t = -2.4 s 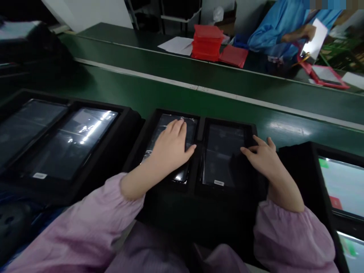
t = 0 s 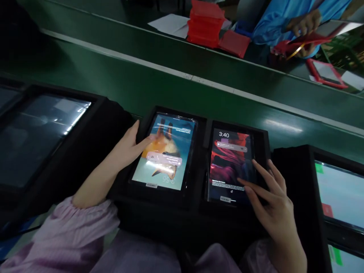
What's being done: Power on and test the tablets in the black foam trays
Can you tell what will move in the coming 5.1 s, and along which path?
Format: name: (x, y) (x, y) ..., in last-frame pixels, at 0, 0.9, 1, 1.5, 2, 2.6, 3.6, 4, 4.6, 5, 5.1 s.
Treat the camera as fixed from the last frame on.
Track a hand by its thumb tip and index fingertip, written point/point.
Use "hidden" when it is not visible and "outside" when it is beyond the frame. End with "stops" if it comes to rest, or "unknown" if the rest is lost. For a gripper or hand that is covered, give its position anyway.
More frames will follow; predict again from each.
left hand: (153, 131)/(146, 118) (163, 156)/(166, 165) (156, 153)/(164, 158) (170, 122)/(172, 122) (158, 125)/(161, 142) (169, 119)/(171, 121) (160, 160)/(128, 128) (142, 154)/(128, 134) (140, 170)/(128, 143) (143, 168)/(131, 142) (143, 168)/(130, 142)
right hand: (245, 184)/(234, 179) (260, 177)/(252, 169) (260, 177)/(252, 169) (260, 179)/(248, 175) (260, 177)/(249, 175) (260, 177)/(249, 175) (245, 201)/(234, 204) (248, 193)/(238, 189) (220, 196)/(212, 191) (227, 197)/(218, 194) (227, 197)/(217, 194)

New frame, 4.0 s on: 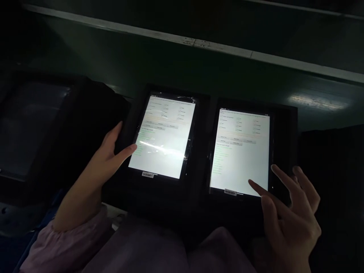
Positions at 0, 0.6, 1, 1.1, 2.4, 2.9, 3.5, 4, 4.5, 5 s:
left hand: (134, 142)/(120, 120) (133, 159)/(122, 129) stops
right hand: (261, 190)/(247, 183) (223, 190)/(214, 183) (232, 193)/(220, 188) (232, 192)/(219, 188) (262, 159)/(252, 146) (265, 159)/(253, 148) (266, 153)/(253, 148) (270, 151)/(256, 147) (210, 145)/(199, 137) (205, 142)/(197, 136)

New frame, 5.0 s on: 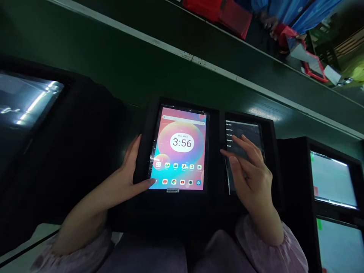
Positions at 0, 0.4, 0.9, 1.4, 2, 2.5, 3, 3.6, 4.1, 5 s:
left hand: (155, 171)/(138, 132) (154, 171)/(135, 132) (153, 158)/(142, 134) (151, 152)/(142, 132) (159, 144)/(146, 121) (151, 138)/(146, 123) (148, 133)/(146, 122) (162, 119)/(152, 105) (158, 120)/(152, 108) (157, 121)/(151, 109)
right hand: (231, 155)/(219, 149) (212, 147)/(201, 145) (197, 147)/(189, 141) (201, 146)/(192, 141) (206, 145)/(197, 147) (198, 146)/(189, 140) (246, 144)/(236, 139) (261, 145)/(245, 141) (252, 146)/(238, 141) (252, 145)/(237, 142)

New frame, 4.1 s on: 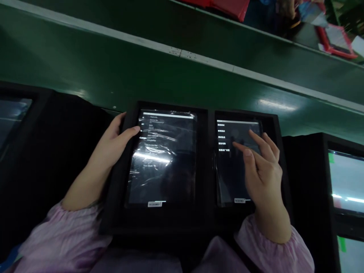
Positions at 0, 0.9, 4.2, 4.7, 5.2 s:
left hand: (139, 125)/(133, 112) (138, 127)/(133, 114) (145, 120)/(134, 96) (134, 128)/(134, 97) (135, 124)/(131, 98)
right hand: (246, 150)/(231, 143) (246, 149)/(230, 145) (245, 140)/(231, 143) (246, 141)/(233, 143) (253, 139)/(238, 140)

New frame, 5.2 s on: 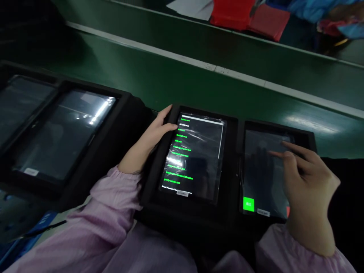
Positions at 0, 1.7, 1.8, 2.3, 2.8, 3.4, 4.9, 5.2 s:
black foam tray with two tablets: (39, 123) (39, 123) (30, 121) (1, 116) (7, 120) (230, 170) stops
left hand: (175, 125)/(174, 105) (3, 151)/outside unknown

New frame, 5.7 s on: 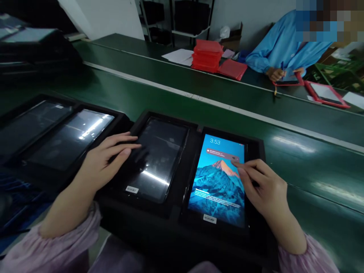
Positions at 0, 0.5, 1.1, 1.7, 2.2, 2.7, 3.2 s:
left hand: (129, 145)/(140, 146) (127, 149)/(144, 157) (121, 133)/(124, 128) (122, 159)/(124, 146) (137, 160)/(119, 135) (134, 179)/(118, 143) (123, 179)/(116, 146)
right hand: (240, 166)/(229, 165) (226, 194)/(226, 209) (237, 194)/(229, 197) (240, 199)/(240, 216) (252, 228)/(224, 209) (203, 218)/(196, 210) (209, 212)/(201, 204)

